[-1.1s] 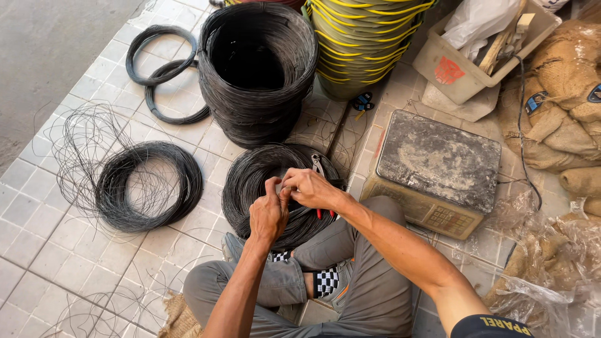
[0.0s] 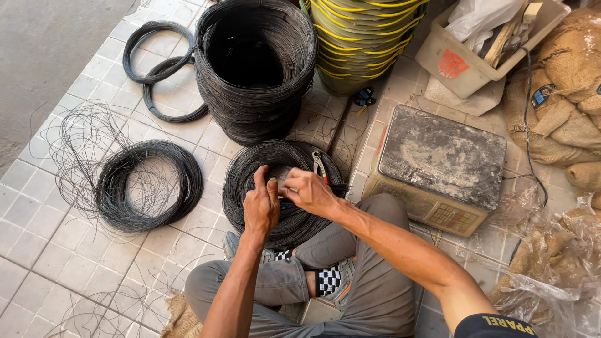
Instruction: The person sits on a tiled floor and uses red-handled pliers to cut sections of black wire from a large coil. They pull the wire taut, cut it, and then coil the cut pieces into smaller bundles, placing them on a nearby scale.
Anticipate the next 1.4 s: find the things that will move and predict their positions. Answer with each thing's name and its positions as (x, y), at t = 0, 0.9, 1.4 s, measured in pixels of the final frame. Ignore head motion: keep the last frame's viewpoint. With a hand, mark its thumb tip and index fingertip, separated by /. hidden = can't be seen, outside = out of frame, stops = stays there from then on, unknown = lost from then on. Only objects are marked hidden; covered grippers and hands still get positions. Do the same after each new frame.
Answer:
short black binding wire: (280, 192) (284, 184) (290, 185)
left hand: (272, 179)/(267, 168) (302, 190)/(282, 162) (294, 189)/(286, 166)
right hand: (278, 190)/(281, 189) (280, 180)/(288, 162) (303, 218)/(300, 199)

